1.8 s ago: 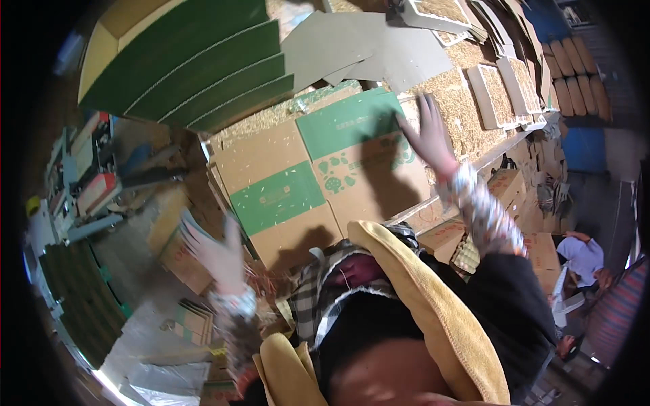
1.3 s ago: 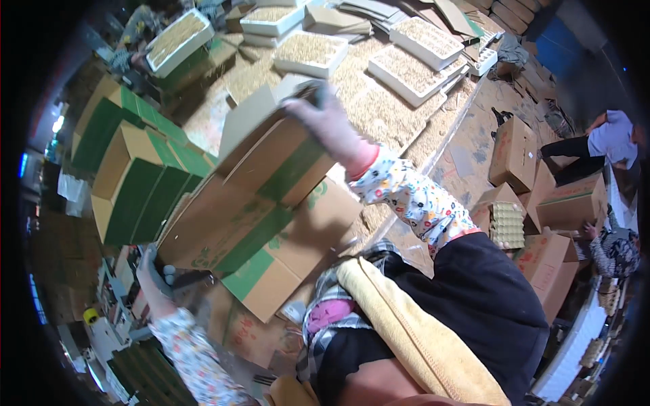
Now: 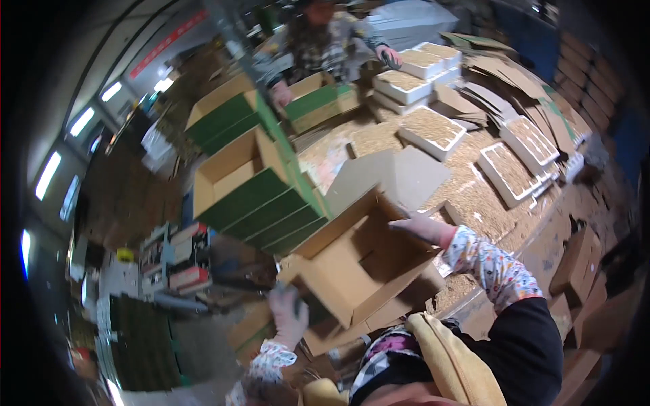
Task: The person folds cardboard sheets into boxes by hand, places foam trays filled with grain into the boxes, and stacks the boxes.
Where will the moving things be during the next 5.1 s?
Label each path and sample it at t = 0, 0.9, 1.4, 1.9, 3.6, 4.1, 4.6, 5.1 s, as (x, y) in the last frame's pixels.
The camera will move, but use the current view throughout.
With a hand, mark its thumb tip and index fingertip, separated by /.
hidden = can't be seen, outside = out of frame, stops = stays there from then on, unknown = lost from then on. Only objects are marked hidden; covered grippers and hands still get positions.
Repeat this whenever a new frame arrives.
green and brown cardboard box: (355, 259) (331, 266) (330, 273) (368, 274) (354, 245) (363, 158) (226, 188) (216, 172)
green and brown cardboard box: (391, 310) (391, 310) (391, 310) (391, 310) (391, 310) (391, 310) (391, 310) (345, 289)
white foam tray of grain: (507, 173) (489, 166) (471, 160) (362, 210) hidden hidden hidden hidden
cardboard liner sheet: (361, 178) (361, 178) (361, 178) (361, 178) (361, 178) (386, 122) hidden hidden
left hand: (308, 300)/(293, 281) (269, 257)/(262, 247) (268, 268)/(256, 257) (281, 220)/(300, 216) (314, 257)/(311, 249) (269, 213)/(255, 203) (215, 244)/(211, 246) (280, 340)/(263, 315)
right hand: (390, 220)/(390, 198) (497, 180)/(508, 196) (476, 171)/(480, 185) (401, 196)/(393, 188) (395, 211)/(383, 197) (420, 163)/(414, 153) (277, 150)/(273, 142) (418, 257)/(428, 244)

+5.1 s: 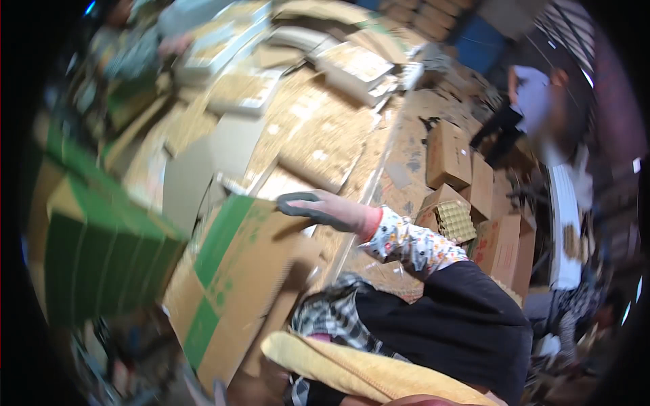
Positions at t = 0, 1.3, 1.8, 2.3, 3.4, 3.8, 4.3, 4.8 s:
green and brown cardboard box: (239, 284) (236, 242) (221, 276) (228, 266) (234, 257) (239, 255) (232, 238) (240, 242)
white foam tray of grain: (325, 152) (325, 152) (325, 152) (322, 149) (225, 251) (244, 253) hidden hidden
cardboard liner sheet: (234, 144) (234, 144) (234, 144) (234, 144) (234, 144) (245, 140) (222, 220) (244, 244)
left hand: (216, 377)/(185, 361) (226, 299)/(199, 291) (174, 296)/(158, 279) (173, 286)/(160, 277) (172, 264)/(161, 255) (183, 277)/(168, 270) (171, 256)/(156, 249) (186, 270)/(176, 256)
right hand: (288, 221)/(294, 200) (281, 199)/(255, 177) (350, 146)/(364, 148) (359, 163)/(352, 155) (237, 197)/(238, 174) (248, 164)/(252, 149) (227, 291)/(235, 276) (261, 176)/(245, 159)

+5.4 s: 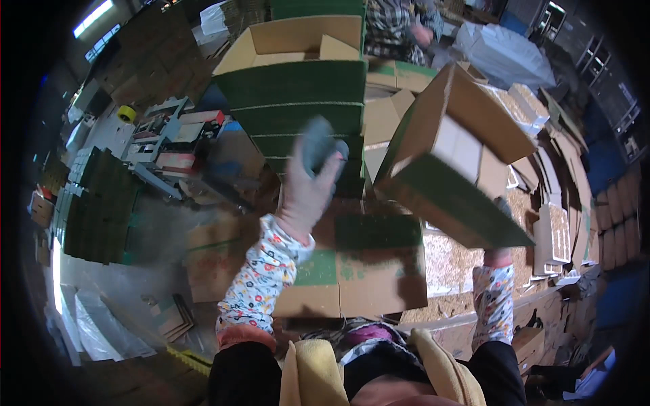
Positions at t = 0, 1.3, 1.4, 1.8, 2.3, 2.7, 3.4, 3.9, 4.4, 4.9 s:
green and brown cardboard box: (457, 162) (288, 25) stops
green and brown cardboard box: (345, 269) (411, 257) (393, 248) (399, 245) (378, 272) (376, 264) (359, 246) (368, 244) (367, 238) (373, 239)
white foam tray of grain: (472, 212) (472, 212) (472, 212) (472, 212) (472, 212) (472, 212) (447, 197) (449, 213) (364, 236) (354, 245)
left hand: (339, 149)/(323, 124) (270, 223)/(277, 212) (283, 211)/(285, 203) (337, 290)/(349, 256) (324, 238)/(326, 230) (304, 239)/(295, 209) (308, 217)/(305, 191) (324, 177)/(330, 176) (312, 204)/(312, 190) (319, 208)/(312, 194)
right hand: (507, 200)/(488, 191) (485, 226)/(517, 220) (467, 221)/(505, 208) (403, 220)/(432, 191) (423, 273)/(430, 241) (420, 249)/(420, 231) (451, 219)/(444, 226) (487, 238)/(487, 213) (430, 209)/(442, 187) (417, 189)/(422, 185)

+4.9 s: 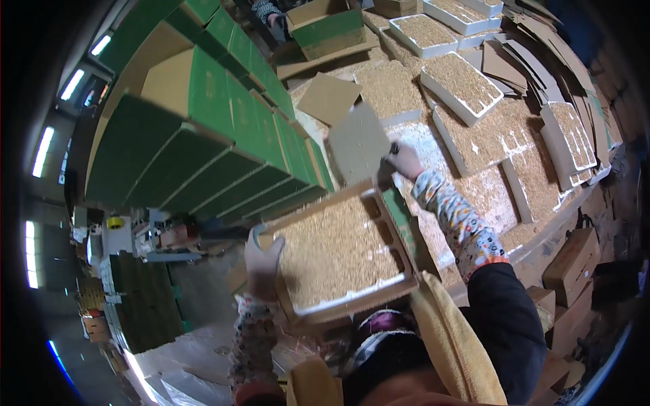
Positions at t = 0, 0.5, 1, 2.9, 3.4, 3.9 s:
green and brown cardboard box: (335, 254) (334, 253) (342, 254) hidden hidden (115, 96)
green and brown cardboard box: (406, 233) (406, 233) (406, 233) (440, 243) (508, 217) (492, 224)
cardboard liner sheet: (359, 142) (334, 237) (333, 241) hidden hidden hidden
left hand: (283, 237)/(273, 225) (329, 291)/(332, 248) (303, 258)/(290, 242) (365, 272)/(356, 256) (434, 299)/(426, 279) (513, 281)/(497, 260)
right hand: (387, 156)/(392, 147) (360, 277)/(360, 262) (395, 229)/(401, 210) (514, 238)/(503, 240) (586, 202)/(576, 187) (521, 177)/(528, 134)

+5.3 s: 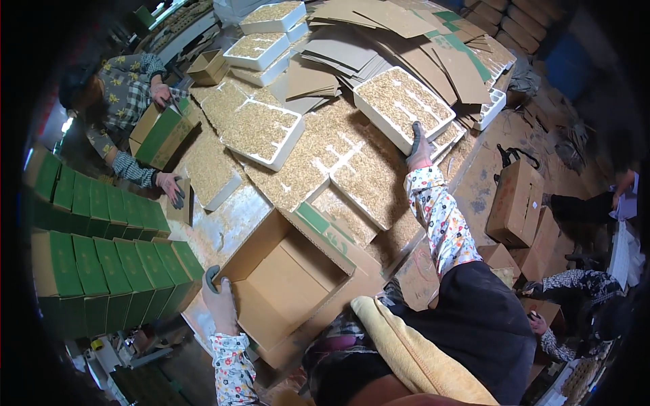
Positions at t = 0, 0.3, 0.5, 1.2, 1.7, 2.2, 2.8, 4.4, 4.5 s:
green and brown cardboard box: (284, 282) (282, 277) (278, 274) (278, 265) (275, 267) (272, 262) (271, 263) (158, 129) (123, 125)
white foam tray of grain: (403, 107) (364, 132) (300, 198) (273, 265) (273, 265) (273, 265) (273, 265) hidden hidden
cardboard liner sheet: (310, 79) (310, 79) (310, 79) (310, 79) (283, 95) (273, 109) (228, 173) hidden hidden
cardboard liner sheet: hidden hidden hidden hidden (299, 91) (288, 101) (301, 151) (278, 161) (278, 161)
left hand: (226, 281)/(217, 270) (218, 282)/(217, 274) (205, 252)/(221, 251) (212, 272)/(208, 270) (214, 276)/(210, 273) (220, 254)/(191, 248) (185, 179)/(186, 182) (102, 309)/(91, 313) (84, 312)/(69, 325)
right hand: (419, 124)/(420, 133) (415, 149)/(405, 148) (367, 182)/(354, 185) (325, 104)/(329, 86) (310, 109)/(309, 106) (312, 106)/(310, 98) (302, 132)/(298, 112) (232, 132)/(216, 139) (201, 122)/(183, 132)

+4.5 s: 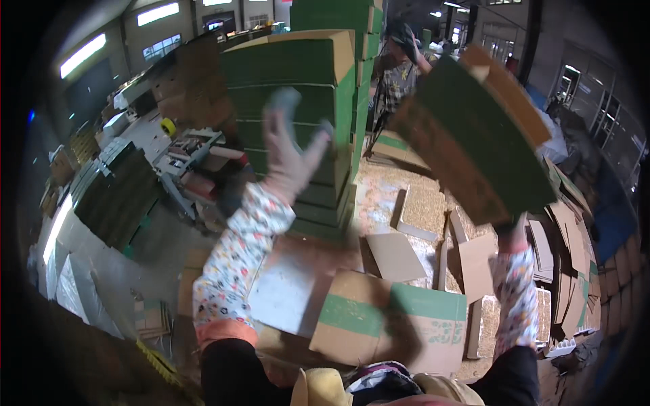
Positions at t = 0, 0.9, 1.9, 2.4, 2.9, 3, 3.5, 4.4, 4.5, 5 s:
green and brown cardboard box: (477, 137) hidden hidden hidden hidden hidden hidden (307, 25) stops
green and brown cardboard box: (388, 325) (399, 321) (446, 316) (455, 319) (416, 314) (420, 314) (421, 313) (431, 315) (430, 314) (434, 309)
white foam tray of grain: (540, 317) (540, 317) (540, 317) (540, 317) (540, 317) (537, 317) (526, 313) (424, 315) (424, 315) hidden
cardboard liner sheet: (477, 266) (477, 266) (477, 266) (477, 266) (477, 266) (477, 266) (477, 266) (481, 265) (473, 267) (437, 309)
left hand: (321, 128)/(292, 96) (352, 345)/(326, 321) (424, 315)/(408, 268) (393, 332)/(402, 311) (388, 279)/(382, 260) (389, 280)/(385, 263) (386, 272)/(382, 260) (400, 281)/(397, 268) (402, 280)/(398, 268) (411, 335)/(427, 305)
right hand: (509, 206)/(494, 194) (448, 353)/(460, 350) (497, 279)/(487, 274) (520, 304)/(490, 301) (522, 319)/(521, 322) (535, 333)/(535, 345) (529, 336)/(528, 328) (484, 278)/(505, 268) (482, 278)/(495, 268) (441, 338)/(437, 318)

